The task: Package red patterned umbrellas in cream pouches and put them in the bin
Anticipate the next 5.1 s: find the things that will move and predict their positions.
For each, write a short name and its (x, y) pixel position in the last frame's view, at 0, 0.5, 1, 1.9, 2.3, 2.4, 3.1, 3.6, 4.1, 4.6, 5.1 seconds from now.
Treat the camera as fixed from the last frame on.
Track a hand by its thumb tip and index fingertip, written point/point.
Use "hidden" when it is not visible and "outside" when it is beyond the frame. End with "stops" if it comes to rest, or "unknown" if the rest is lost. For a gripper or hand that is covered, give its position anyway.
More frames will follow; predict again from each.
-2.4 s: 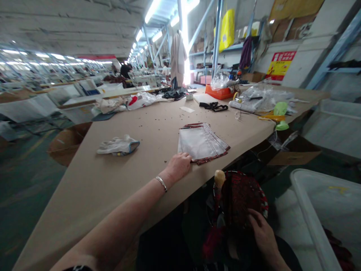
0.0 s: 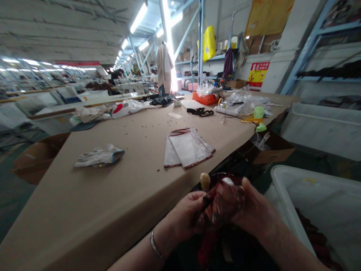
red patterned pouch with white lining: (222, 203) (214, 197) (209, 193) (205, 195) (197, 189) (198, 172) (238, 215) (249, 230) (243, 231) (236, 206) (236, 201)

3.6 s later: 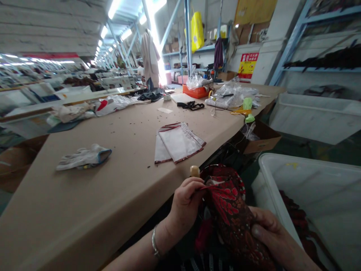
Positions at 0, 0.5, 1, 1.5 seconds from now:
red patterned pouch with white lining: (234, 215) (229, 216) (227, 194) (227, 189)
left hand: (205, 188)/(207, 189) (195, 208)/(202, 215) (176, 161)/(178, 158) (175, 156)/(177, 159)
right hand: (249, 228)/(243, 234) (244, 209)/(241, 213) (238, 186)/(241, 182) (228, 203)/(225, 201)

